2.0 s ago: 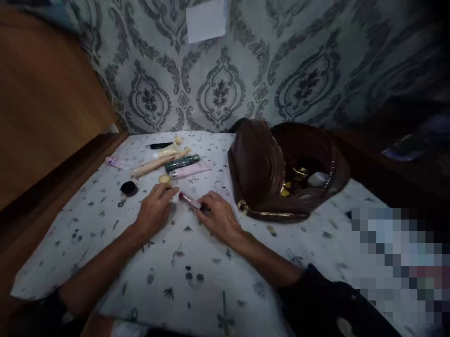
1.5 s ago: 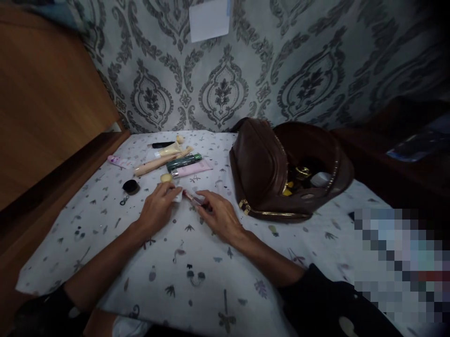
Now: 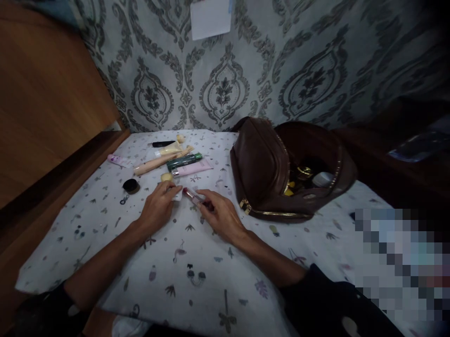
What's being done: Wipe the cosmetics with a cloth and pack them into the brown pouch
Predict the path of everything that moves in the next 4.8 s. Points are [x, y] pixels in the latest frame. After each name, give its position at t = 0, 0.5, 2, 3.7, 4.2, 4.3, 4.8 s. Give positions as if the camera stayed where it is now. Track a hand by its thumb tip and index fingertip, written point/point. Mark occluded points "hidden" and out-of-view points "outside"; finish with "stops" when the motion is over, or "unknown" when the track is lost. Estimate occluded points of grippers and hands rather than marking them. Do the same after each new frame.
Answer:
small white cloth: [178, 196] [184, 200] [174, 190] [186, 210] stops
small pink lip gloss: [195, 197] [196, 202] [193, 196] [282, 118] hidden hidden hidden
left hand: [167, 198]/[183, 188] [173, 202]/[191, 191] [174, 193]/[183, 182] [181, 212]/[189, 202] unknown
right hand: [199, 204]/[194, 194] [199, 210]/[194, 201] [199, 202]/[196, 198] [276, 125]/[279, 116] [274, 128]/[276, 120] [272, 129]/[274, 121] [277, 126]/[278, 120]

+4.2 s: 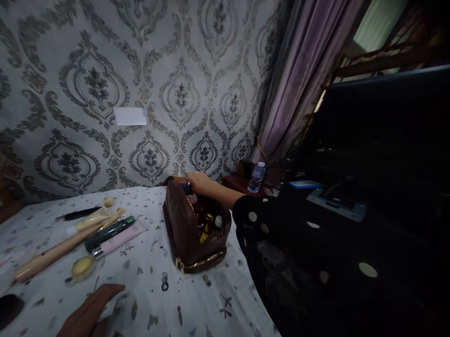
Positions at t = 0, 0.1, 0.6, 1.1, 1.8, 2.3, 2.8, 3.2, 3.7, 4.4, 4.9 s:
small white cloth: [112, 305] [112, 306] [113, 308] [115, 302] [101, 292] hidden hidden hidden [89, 257] [85, 219] hidden
cream-yellow tube with white cap: [89, 222] [89, 222] [89, 222] [89, 222] [89, 222] [89, 222] [89, 222] [89, 222] [89, 222] [97, 216] [106, 225]
slim gold tube with metallic cap: hidden hidden hidden hidden hidden hidden [115, 197] [112, 256] [99, 302] [62, 302] [62, 302]
right hand: [186, 187]/[187, 181] [185, 188]/[185, 181] [187, 186]/[188, 181] [181, 187]/[178, 189] [120, 261]/[117, 261] [125, 267]/[117, 267] [125, 266]/[117, 266] [110, 276]/[114, 250] [97, 308]/[90, 280] [93, 325]/[79, 311] [98, 295]/[106, 251]

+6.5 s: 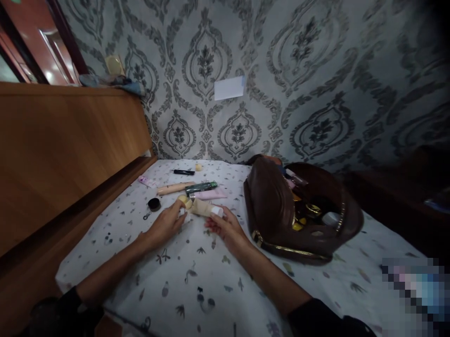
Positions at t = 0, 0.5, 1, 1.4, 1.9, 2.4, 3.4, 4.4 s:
small white cloth: [184, 213] [198, 220] [205, 226] [192, 210] [215, 235] [193, 211] [201, 227] [200, 231]
cream-yellow tube with white cap: [205, 209] [208, 227] [209, 230] [204, 223] [205, 221] [204, 224] stops
left hand: [185, 212]/[185, 210] [203, 222]/[202, 218] [205, 227]/[211, 224] [192, 210]/[195, 211] [210, 232]/[220, 229] [194, 211]/[199, 208] [202, 226]/[206, 221] [199, 230]/[206, 224]
right hand: [209, 213]/[210, 208] [208, 234]/[210, 226] [210, 238]/[211, 230] [210, 238]/[211, 229] [215, 238]/[217, 232] [214, 238]/[215, 231] [208, 238]/[210, 226] [207, 239]/[209, 225]

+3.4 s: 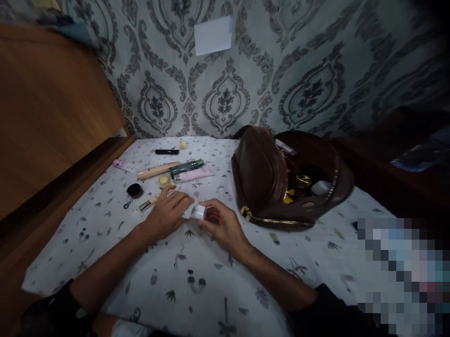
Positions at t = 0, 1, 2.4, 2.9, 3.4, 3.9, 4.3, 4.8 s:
small white cloth: [188, 211] [187, 215] [159, 191] [176, 199] [192, 214] [187, 211] [183, 209] [184, 206]
cream-yellow tube with white cap: [193, 210] [191, 211] [186, 202] [192, 200] [191, 197] [188, 206] [196, 198] [211, 199]
left hand: [188, 210]/[194, 204] [187, 214]/[193, 207] [173, 191]/[170, 197] [174, 202]/[184, 186] [189, 211]/[201, 196] unknown
right hand: [197, 221]/[198, 209] [195, 223]/[196, 208] [204, 206]/[207, 197] [203, 205]/[209, 201] [206, 202]/[203, 202] [193, 221]/[190, 213] [196, 214]/[197, 201] [200, 208]/[200, 207]

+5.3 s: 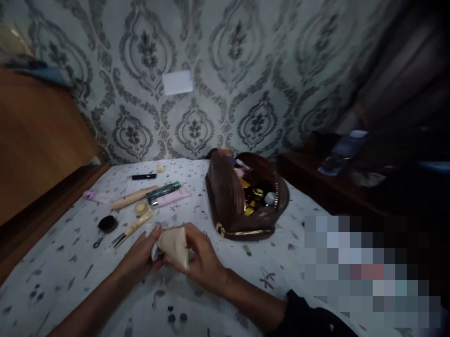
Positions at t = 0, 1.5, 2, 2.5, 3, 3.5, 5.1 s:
small white cloth: hidden [229, 209] [230, 218] [231, 229] [226, 236] [203, 235] hidden
right hand: [164, 257]/[168, 238] [233, 159]/[228, 153] [230, 170]/[225, 165] stops

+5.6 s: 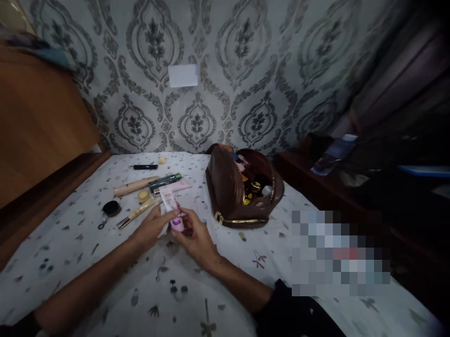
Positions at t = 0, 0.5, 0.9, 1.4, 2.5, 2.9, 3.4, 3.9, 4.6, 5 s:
small white cloth: [162, 213] [140, 202] [185, 221] hidden hidden [163, 210] [170, 205] [154, 210] [146, 207] [159, 214]
white and purple tube with pink cap: [172, 209] [171, 218] [171, 214] [175, 221] [177, 215] [178, 211] [175, 216] [169, 218] [168, 209] [170, 212]
left hand: [179, 210]/[178, 207] [145, 198]/[145, 200] [188, 224]/[191, 217] [167, 211]/[170, 205] [164, 215]/[167, 213] [160, 211]/[165, 209] [166, 213]/[175, 201] [161, 215]/[158, 216] [156, 194]/[154, 201] [163, 201]/[167, 205]
right hand: [168, 234]/[173, 211] [182, 228]/[182, 225] [185, 229]/[183, 225] [181, 230]/[182, 226] [181, 220]/[183, 220] [184, 210]/[187, 211] [181, 221]/[179, 216] [180, 224]/[177, 216] [179, 219]/[185, 214] [176, 219]/[179, 223]

